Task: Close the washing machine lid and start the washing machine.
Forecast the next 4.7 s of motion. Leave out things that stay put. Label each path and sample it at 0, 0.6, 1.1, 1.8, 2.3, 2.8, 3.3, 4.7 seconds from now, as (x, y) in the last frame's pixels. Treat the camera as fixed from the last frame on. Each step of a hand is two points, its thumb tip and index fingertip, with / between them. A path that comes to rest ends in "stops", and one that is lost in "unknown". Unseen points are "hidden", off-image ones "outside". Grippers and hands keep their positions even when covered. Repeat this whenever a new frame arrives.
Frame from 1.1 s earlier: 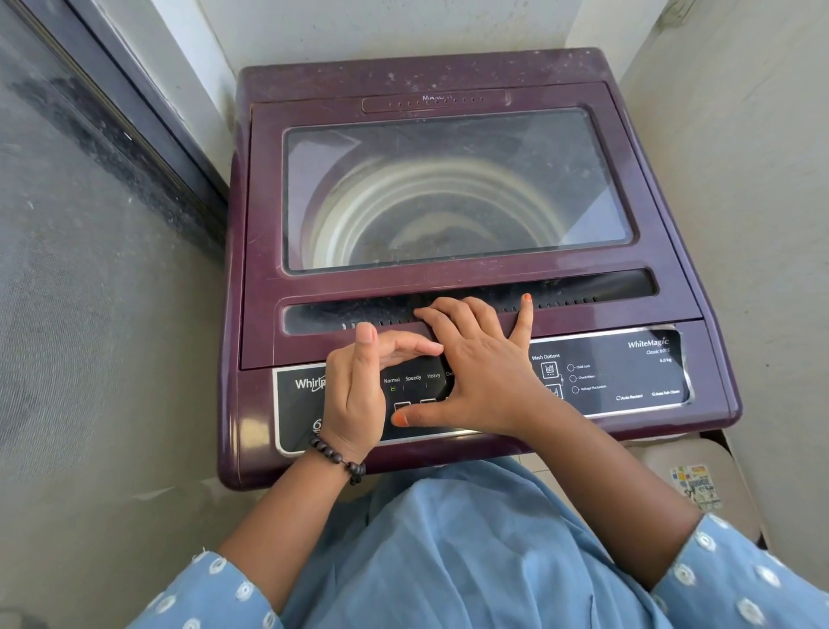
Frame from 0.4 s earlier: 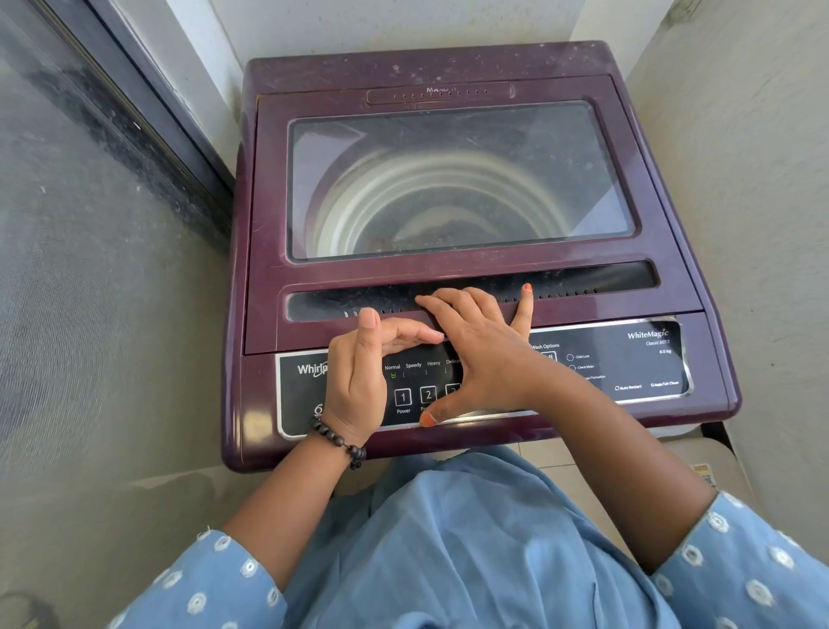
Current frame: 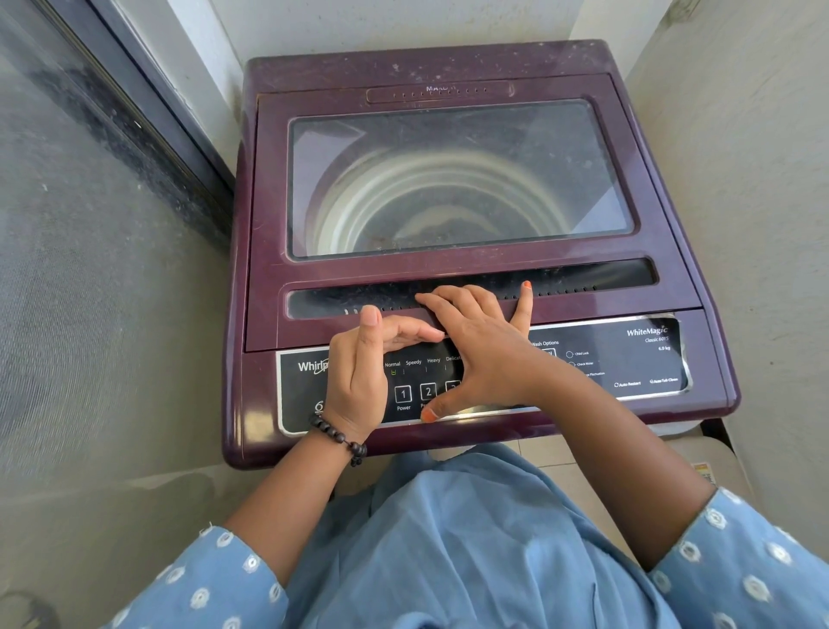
left hand: (363, 306)/(435, 331) (370, 300)/(436, 330) (372, 310)/(437, 334) (371, 311)/(437, 333) (380, 310)/(438, 334) (492, 296)/(535, 330) (530, 279)/(565, 323) (469, 288)/(504, 332)
right hand: (419, 412)/(419, 288) (422, 412)/(418, 290) (423, 381)/(421, 289) (421, 382)/(419, 290) (474, 395)/(459, 285) (557, 368)/(544, 280) (545, 351)/(546, 278) (545, 331)/(548, 285)

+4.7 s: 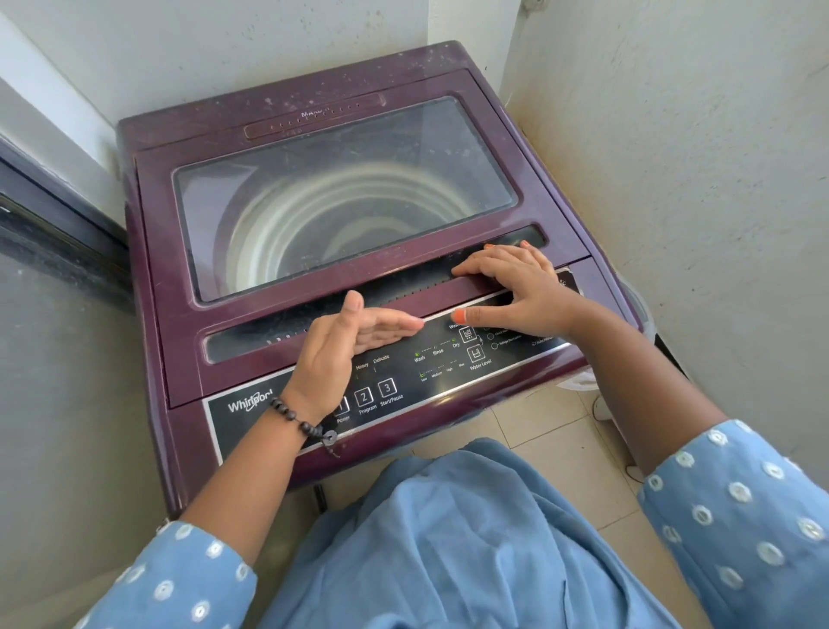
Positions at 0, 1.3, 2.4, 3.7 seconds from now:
left hand: (358, 289)/(415, 322) (303, 311)/(375, 324) (302, 312)/(375, 328) (360, 319)/(336, 256)
right hand: (452, 312)/(452, 269) (379, 388)/(397, 280) (385, 412)/(389, 272) (358, 351)/(367, 256)

